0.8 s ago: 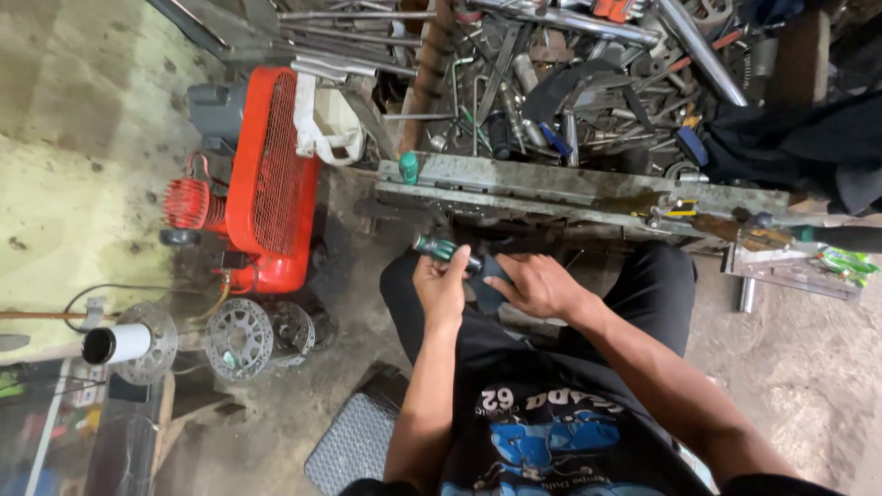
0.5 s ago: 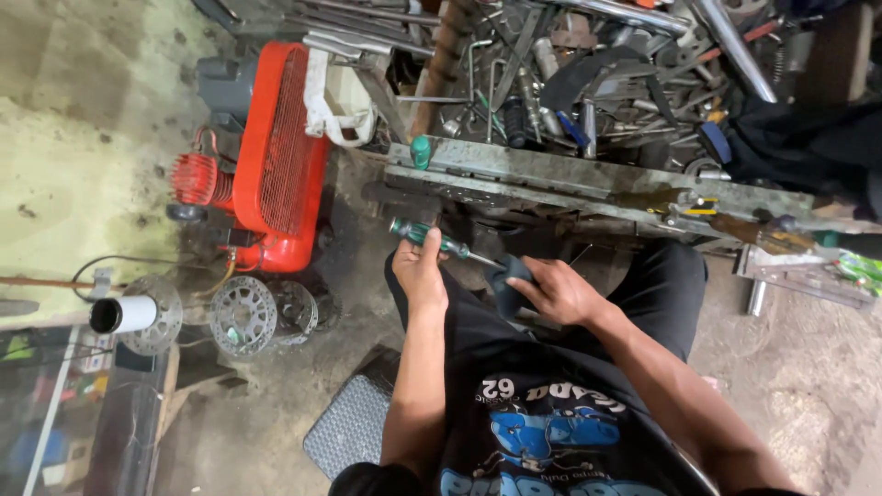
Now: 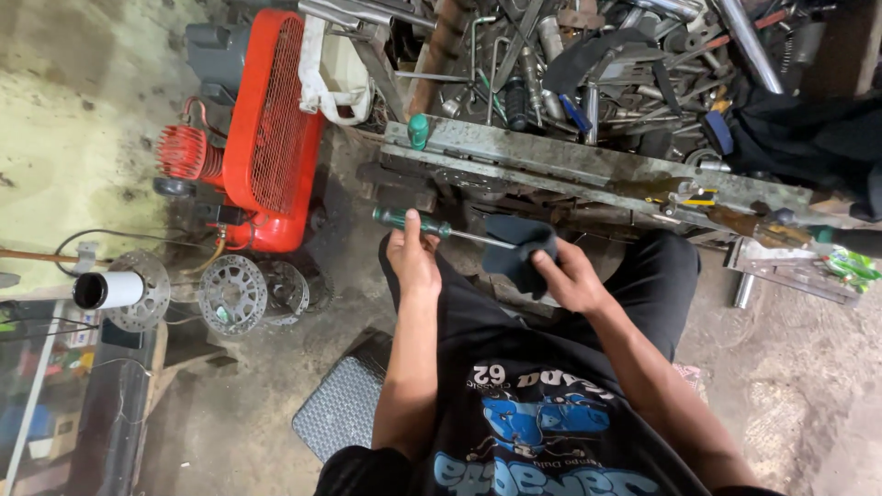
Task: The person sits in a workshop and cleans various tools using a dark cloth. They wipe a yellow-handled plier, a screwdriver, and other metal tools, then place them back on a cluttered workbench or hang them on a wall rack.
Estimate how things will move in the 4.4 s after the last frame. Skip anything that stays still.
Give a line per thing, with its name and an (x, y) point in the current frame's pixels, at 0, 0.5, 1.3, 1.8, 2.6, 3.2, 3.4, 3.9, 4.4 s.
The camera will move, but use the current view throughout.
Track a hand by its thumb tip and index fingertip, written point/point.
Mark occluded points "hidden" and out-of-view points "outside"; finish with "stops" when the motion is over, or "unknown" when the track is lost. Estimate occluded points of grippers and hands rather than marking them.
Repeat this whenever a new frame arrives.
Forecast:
green-handled screwdriver: (438, 229) (433, 237) (453, 214) (471, 218) (555, 220) (558, 203) (558, 209) (548, 217) (509, 157)
small dark wiping cloth: (520, 251) (548, 262) (511, 276) (531, 246) (544, 228) (530, 221) (529, 224) (523, 227) (560, 182)
left hand: (410, 215)/(417, 221) (401, 222)/(417, 222) (470, 223)/(468, 207) (473, 245)/(479, 251) (523, 277)/(519, 301) (519, 268)/(518, 276) (520, 274)/(518, 286) (516, 275)/(516, 291) (489, 210)/(498, 210)
right hand: (534, 255)/(530, 260) (572, 238)/(556, 248) (514, 263)/(514, 274) (549, 245)/(535, 244) (580, 220)/(533, 199) (537, 216)/(528, 205) (537, 217)/(532, 203) (535, 232)/(535, 219) (555, 194)/(566, 157)

